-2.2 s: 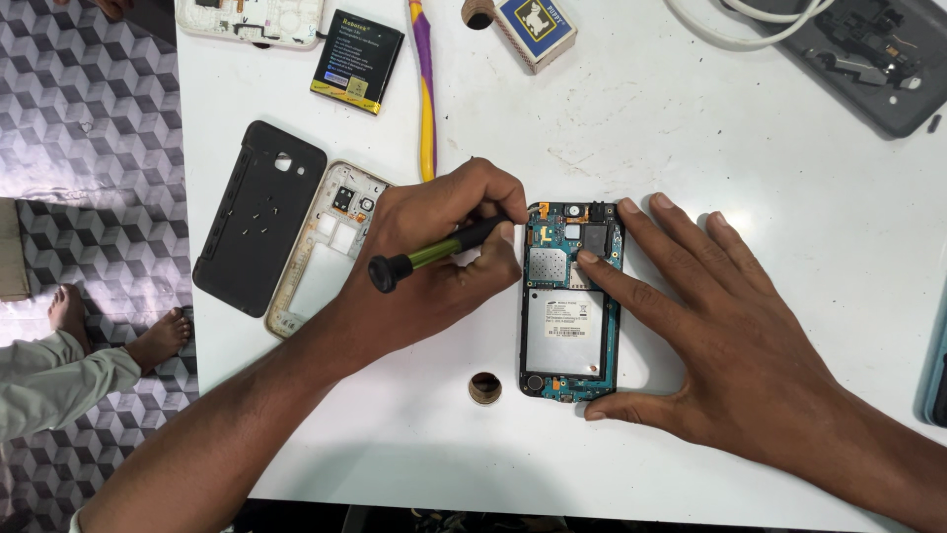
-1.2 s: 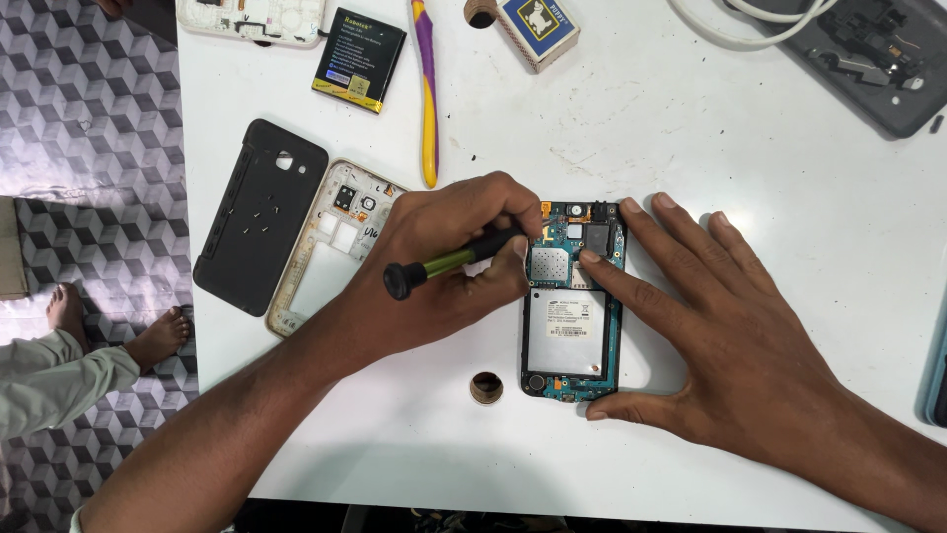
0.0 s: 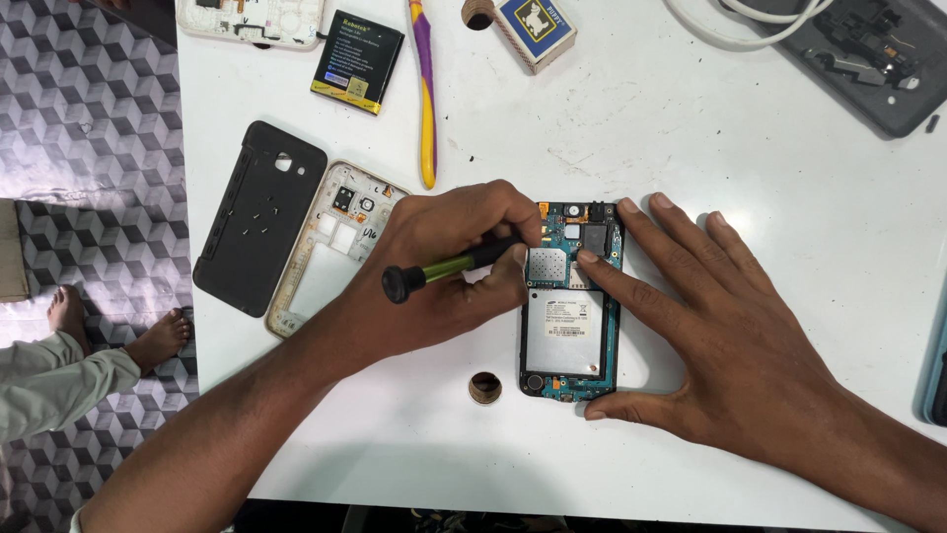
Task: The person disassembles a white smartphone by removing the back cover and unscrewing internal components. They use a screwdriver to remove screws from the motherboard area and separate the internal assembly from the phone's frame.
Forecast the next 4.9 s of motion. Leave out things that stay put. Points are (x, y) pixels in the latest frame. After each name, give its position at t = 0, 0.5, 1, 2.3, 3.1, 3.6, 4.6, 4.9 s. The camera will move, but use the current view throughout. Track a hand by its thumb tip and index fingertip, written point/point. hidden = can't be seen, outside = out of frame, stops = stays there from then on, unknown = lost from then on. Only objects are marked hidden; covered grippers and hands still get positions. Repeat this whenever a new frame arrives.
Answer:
left hand: (532, 261)/(527, 241) (530, 266)/(527, 245) (527, 266)/(527, 246) (524, 271)/(528, 249) (520, 270)/(520, 248) (510, 273)/(518, 253) (503, 271)/(511, 254) (502, 270)/(510, 252)

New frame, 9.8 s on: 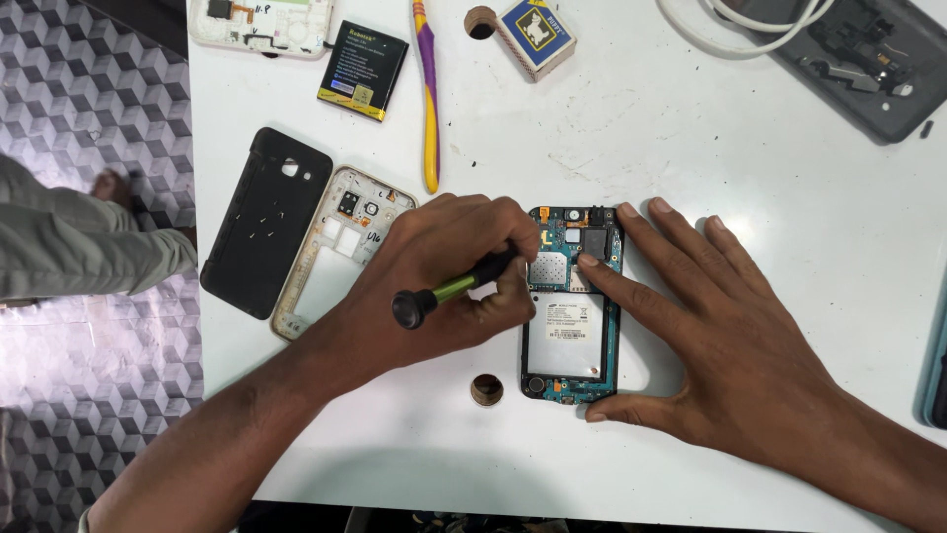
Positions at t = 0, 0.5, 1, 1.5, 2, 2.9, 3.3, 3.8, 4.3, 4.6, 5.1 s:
green and black precision screwdriver: (471, 278) (453, 242) (459, 238) (460, 236) (468, 245) (469, 247) (470, 248) (470, 248) (471, 252) stops
left hand: (522, 277)/(521, 258) (511, 226)/(512, 208) (522, 229)/(511, 220) (527, 232)/(515, 223) (532, 237)/(524, 221) (531, 234)/(523, 221) (534, 235)/(522, 222) (534, 235)/(525, 222) (536, 240)/(528, 226) (538, 245)/(527, 233) (536, 247)/(524, 237)

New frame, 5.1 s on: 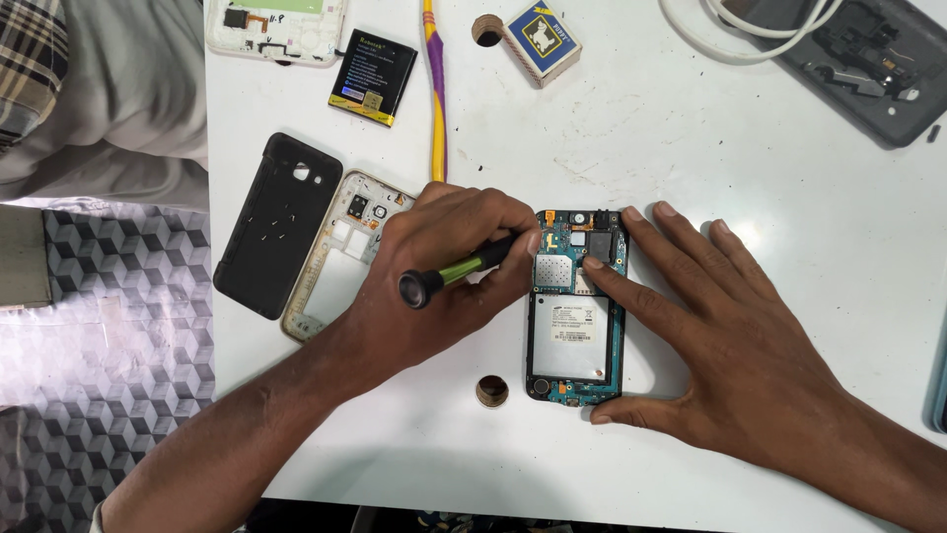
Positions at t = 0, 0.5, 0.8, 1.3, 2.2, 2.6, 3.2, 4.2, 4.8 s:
green and black precision screwdriver: (475, 262) (476, 266) (480, 264) (472, 260) (484, 269) (484, 268) (492, 276) (492, 300) (486, 300)
left hand: (541, 252)/(529, 242) (543, 256)/(529, 247) (545, 260)/(526, 251) (537, 256)/(516, 252) (549, 268)/(536, 254) (546, 263)/(532, 254) (553, 264)/(544, 254) (557, 272)/(559, 252) (559, 272)/(553, 255)
right hand: (599, 436)/(590, 270) (599, 436)/(587, 271) (597, 437)/(588, 270) (598, 433)/(587, 269) (598, 438)/(589, 269) (599, 437)/(587, 269) (601, 436)/(592, 269) (644, 447)/(638, 284) (640, 449)/(634, 282)

